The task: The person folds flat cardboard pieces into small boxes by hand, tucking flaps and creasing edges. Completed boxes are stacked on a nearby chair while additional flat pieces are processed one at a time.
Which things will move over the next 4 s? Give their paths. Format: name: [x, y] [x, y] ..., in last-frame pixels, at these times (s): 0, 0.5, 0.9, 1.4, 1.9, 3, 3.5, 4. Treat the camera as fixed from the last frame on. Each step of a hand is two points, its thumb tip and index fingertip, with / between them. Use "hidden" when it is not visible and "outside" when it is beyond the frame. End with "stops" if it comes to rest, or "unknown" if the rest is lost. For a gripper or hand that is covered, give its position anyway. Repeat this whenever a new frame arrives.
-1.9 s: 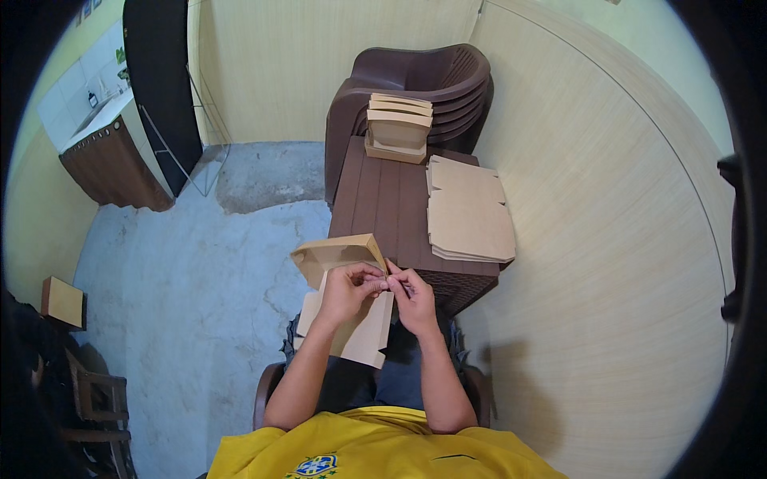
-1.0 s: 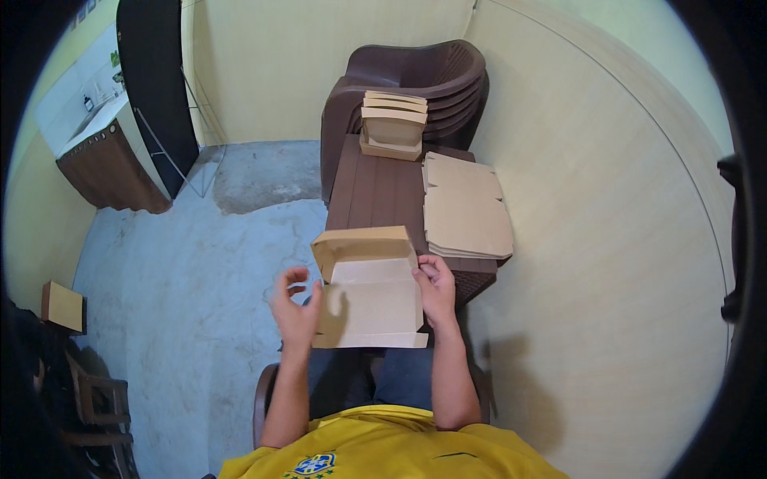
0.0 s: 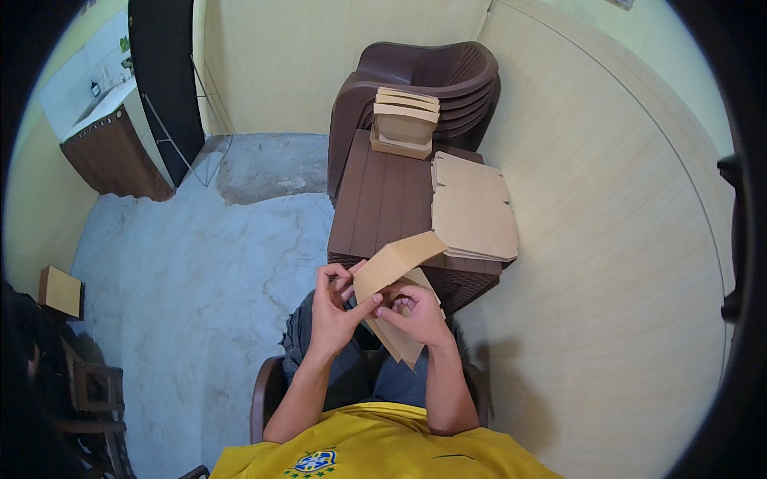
brown cardboard clamshell box: [395, 287] [385, 292] [394, 306] [395, 304] [389, 304] [405, 300] [363, 302] [365, 288]
left hand: [378, 296]/[359, 278] [371, 296]/[360, 281] [364, 291]/[363, 281] [362, 281]/[367, 281] [364, 281]/[367, 280] [365, 296]/[362, 287] [334, 269]/[342, 250] [266, 250]/[305, 232]
right hand: [374, 309]/[375, 292] [370, 298]/[370, 287] [366, 299]/[369, 292] [370, 299]/[374, 285] [367, 299]/[371, 287] [374, 298]/[380, 282] [408, 291]/[424, 248] [433, 285]/[422, 262]

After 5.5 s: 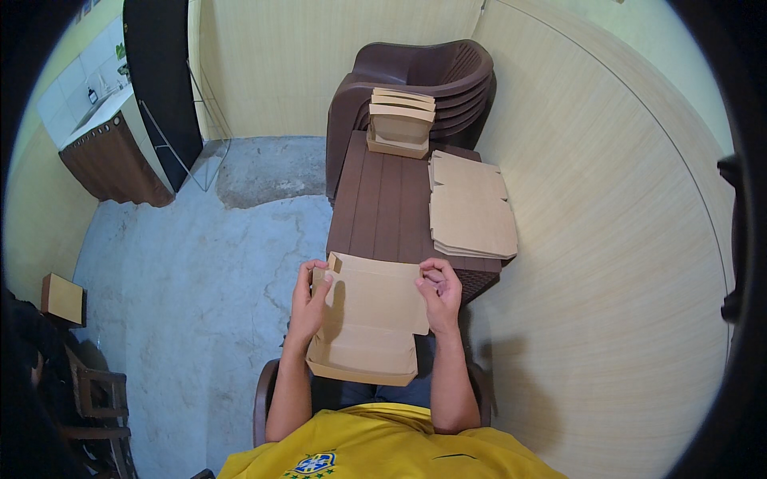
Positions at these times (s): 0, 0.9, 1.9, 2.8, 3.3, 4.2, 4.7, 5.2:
brown cardboard clamshell box: [369, 319] [372, 331] [370, 336] [379, 351] [368, 340] [353, 337] [374, 324] [385, 343]
left hand: [329, 278]/[324, 266] [338, 292]/[335, 268] [342, 296]/[342, 292] [317, 309]/[331, 300] [334, 300]/[332, 287] [327, 302]/[306, 296] [342, 293]/[333, 272] [365, 290]/[375, 278]
right hand: [415, 282]/[424, 266] [407, 290]/[403, 275] [408, 299]/[404, 293] [417, 293]/[407, 290] [405, 300]/[408, 285] [402, 304]/[403, 299] [409, 291]/[406, 268] [397, 292]/[395, 276]

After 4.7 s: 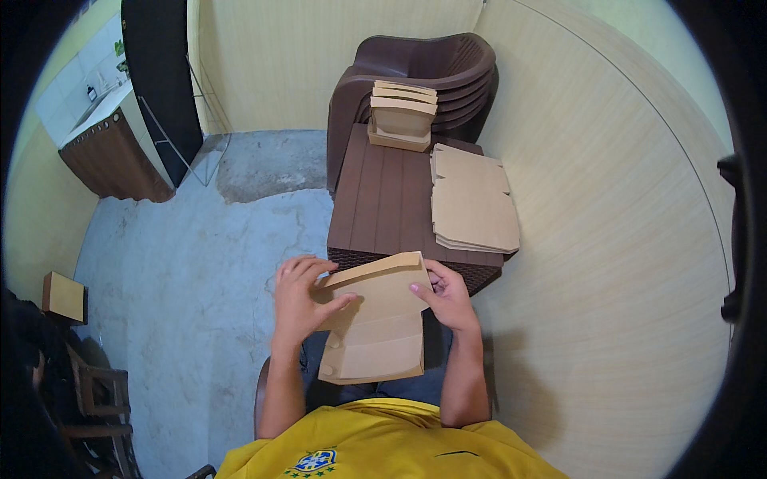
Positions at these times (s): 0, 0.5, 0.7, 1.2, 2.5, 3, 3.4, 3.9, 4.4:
brown cardboard clamshell box: [375, 319] [386, 338] [388, 337] [388, 333] [388, 327] [390, 326] [389, 326] [393, 325] [389, 313]
left hand: [343, 288]/[334, 266] [366, 285]/[376, 272] [367, 290]/[376, 280] [374, 290]/[374, 283] [386, 292]/[384, 276] [384, 294]/[382, 279] [385, 295]/[381, 279] [389, 293]/[381, 277] [395, 298]/[391, 297]
right hand: [410, 285]/[408, 262] [399, 286]/[397, 270] [393, 292]/[394, 282] [389, 288]/[390, 288] [390, 298]/[392, 293] [395, 292]/[397, 287] [394, 296]/[394, 288] [393, 296]/[398, 287] [407, 290]/[407, 280]

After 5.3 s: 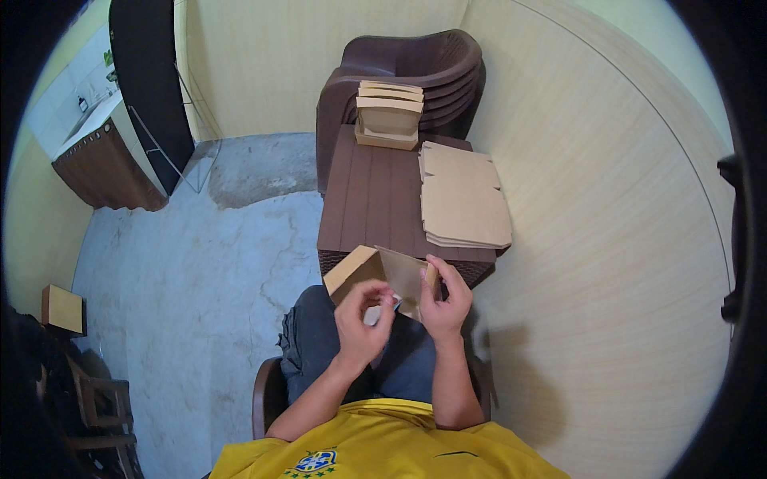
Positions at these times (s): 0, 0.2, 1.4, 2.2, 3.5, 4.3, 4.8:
brown cardboard clamshell box: [381, 278] [362, 273] [347, 258] [355, 257] [354, 248] [339, 257] [336, 279]
left hand: [390, 296]/[385, 283] [377, 268]/[384, 273] [387, 270]/[380, 267] [405, 296]/[401, 273] [398, 291]/[398, 278] [398, 280]/[396, 272] [403, 283]/[401, 279]
right hand: [426, 274]/[432, 256] [408, 288]/[411, 283] [401, 298]/[404, 291] [412, 282]/[413, 283] [402, 289]/[406, 291] [400, 287]/[406, 276] [409, 284]/[414, 272]

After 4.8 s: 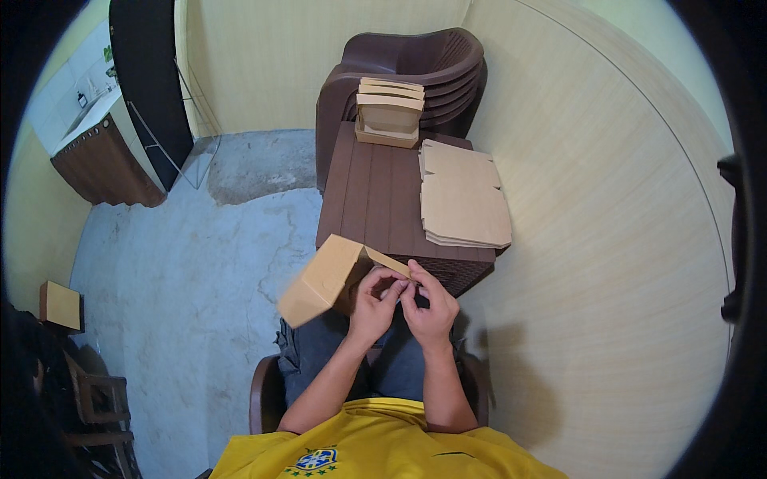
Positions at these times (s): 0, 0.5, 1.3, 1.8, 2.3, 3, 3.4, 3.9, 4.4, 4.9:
brown cardboard clamshell box: [336, 278] [337, 305] [333, 255] [368, 253] [396, 187] [361, 160] [364, 158] [362, 161] [347, 155] [348, 157]
stack of nested cardboard boxes: [389, 113] [389, 113] [389, 113] [389, 113] [389, 113] [389, 113] [399, 102] [405, 111] [385, 146] [388, 147]
left hand: [403, 283]/[401, 278] [404, 290]/[395, 281] [384, 281]/[382, 277] [341, 246]/[334, 239] [311, 211]/[323, 201] [347, 183]/[325, 158] [345, 181]/[328, 162] [360, 190]/[341, 161] [366, 194]/[339, 159] [369, 197]/[340, 160]
right hand: [408, 284]/[414, 272] [413, 283]/[417, 274] [393, 297]/[400, 283] [401, 306]/[440, 246] [424, 232]/[429, 213] [412, 144]/[413, 131] [411, 139]/[420, 141] [434, 157]/[442, 160] [410, 177]/[418, 171] [394, 185]/[420, 178]

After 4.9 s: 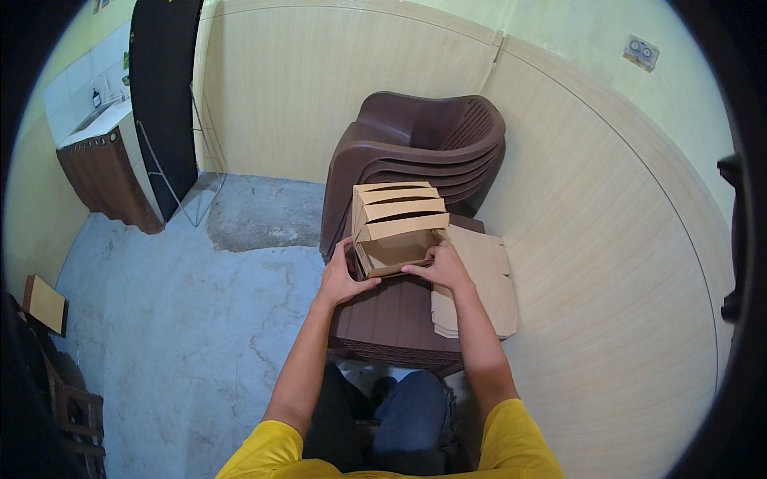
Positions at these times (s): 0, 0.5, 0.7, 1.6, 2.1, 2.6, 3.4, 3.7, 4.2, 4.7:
brown cardboard clamshell box: [360, 237] [358, 237] [359, 239] [361, 241] [363, 241] [366, 245] [363, 235] [367, 211] [370, 203] [370, 201]
stack of nested cardboard boxes: [401, 230] [402, 229] [403, 229] [404, 233] [408, 233] [407, 233] [402, 225] [404, 201] [404, 188] [403, 189]
left hand: [377, 282]/[350, 239] [380, 284]/[348, 240] [382, 281]/[349, 235] [355, 240]/[356, 222] [359, 234]/[357, 216] [361, 241]/[363, 214] [362, 246]/[354, 230] [362, 237]/[359, 225] [359, 241]/[358, 234] [360, 243]/[359, 236]
right hand: [404, 272]/[430, 264] [406, 273]/[426, 255] [376, 273]/[400, 257] [379, 271]/[382, 270] [384, 274]/[386, 273] [383, 276]/[383, 268] [395, 275]/[396, 260] [399, 239]/[401, 235] [396, 240]/[407, 215] [434, 266]/[450, 240]

